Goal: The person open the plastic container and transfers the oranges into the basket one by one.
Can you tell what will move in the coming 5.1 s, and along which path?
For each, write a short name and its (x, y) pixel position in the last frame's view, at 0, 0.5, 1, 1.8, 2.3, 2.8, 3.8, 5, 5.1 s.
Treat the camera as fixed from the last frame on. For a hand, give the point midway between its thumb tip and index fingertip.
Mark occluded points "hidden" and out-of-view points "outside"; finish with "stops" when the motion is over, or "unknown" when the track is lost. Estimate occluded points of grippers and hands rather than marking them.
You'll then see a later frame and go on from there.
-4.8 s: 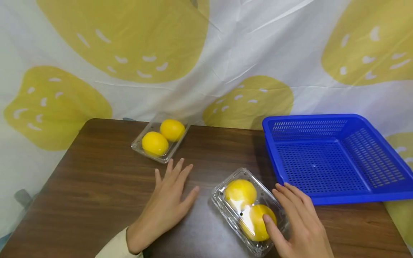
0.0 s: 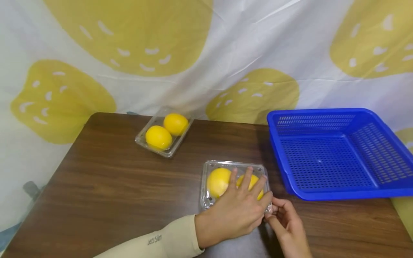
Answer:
left hand: (264, 198) (263, 199) (263, 198) (236, 196) (228, 196) (222, 193) stops
right hand: (265, 203) (265, 202) (266, 202) (266, 201) (265, 200) (266, 200) (261, 208) (231, 210) (229, 209)

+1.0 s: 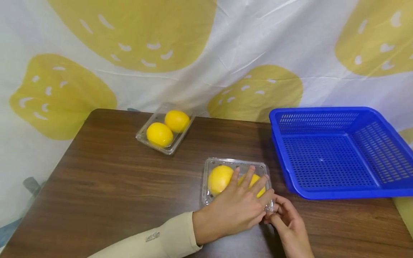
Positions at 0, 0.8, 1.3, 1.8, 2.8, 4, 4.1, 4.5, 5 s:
left hand: (264, 197) (237, 194) (229, 195) (223, 191) stops
right hand: (267, 200) (266, 200) (266, 199) (267, 198) (261, 206) (232, 208) (230, 207) (222, 207) (218, 206)

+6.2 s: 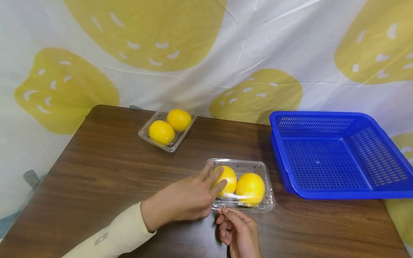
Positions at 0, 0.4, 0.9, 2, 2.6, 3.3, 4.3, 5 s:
clear plastic clamshell container: (239, 185) (239, 185) (239, 185) (237, 188) (237, 189) (232, 185) (229, 178) (226, 178)
left hand: (219, 187) (220, 189) (219, 188) (222, 186) (218, 178) (212, 150) (202, 156) (200, 168)
right hand: (222, 206) (223, 205) (222, 206) (222, 211) (218, 209) (216, 212) (212, 212) (209, 208)

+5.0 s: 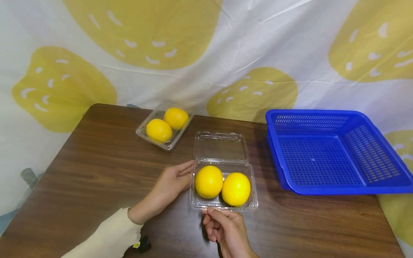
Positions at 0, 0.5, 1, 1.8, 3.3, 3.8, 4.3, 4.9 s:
orange: (209, 182) (209, 182) (209, 182) (209, 182) (208, 180) (208, 179) (208, 180) (215, 176)
left hand: (197, 166) (198, 178) (198, 185) stops
right hand: (206, 206) (206, 205) (206, 205) (204, 222) (215, 182) (211, 179) (212, 178) (220, 177)

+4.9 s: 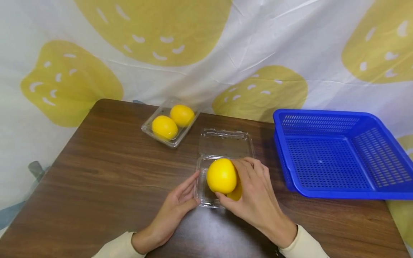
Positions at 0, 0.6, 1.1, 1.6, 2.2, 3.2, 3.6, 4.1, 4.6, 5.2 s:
orange: (221, 176) (236, 173) (247, 171) (265, 164) (282, 154) (297, 142) (303, 140) (302, 141) (300, 144) (296, 149)
right hand: (225, 175) (239, 173) (249, 172) (267, 164) (284, 154) (298, 143) (302, 141) (302, 142) (298, 146) (295, 150)

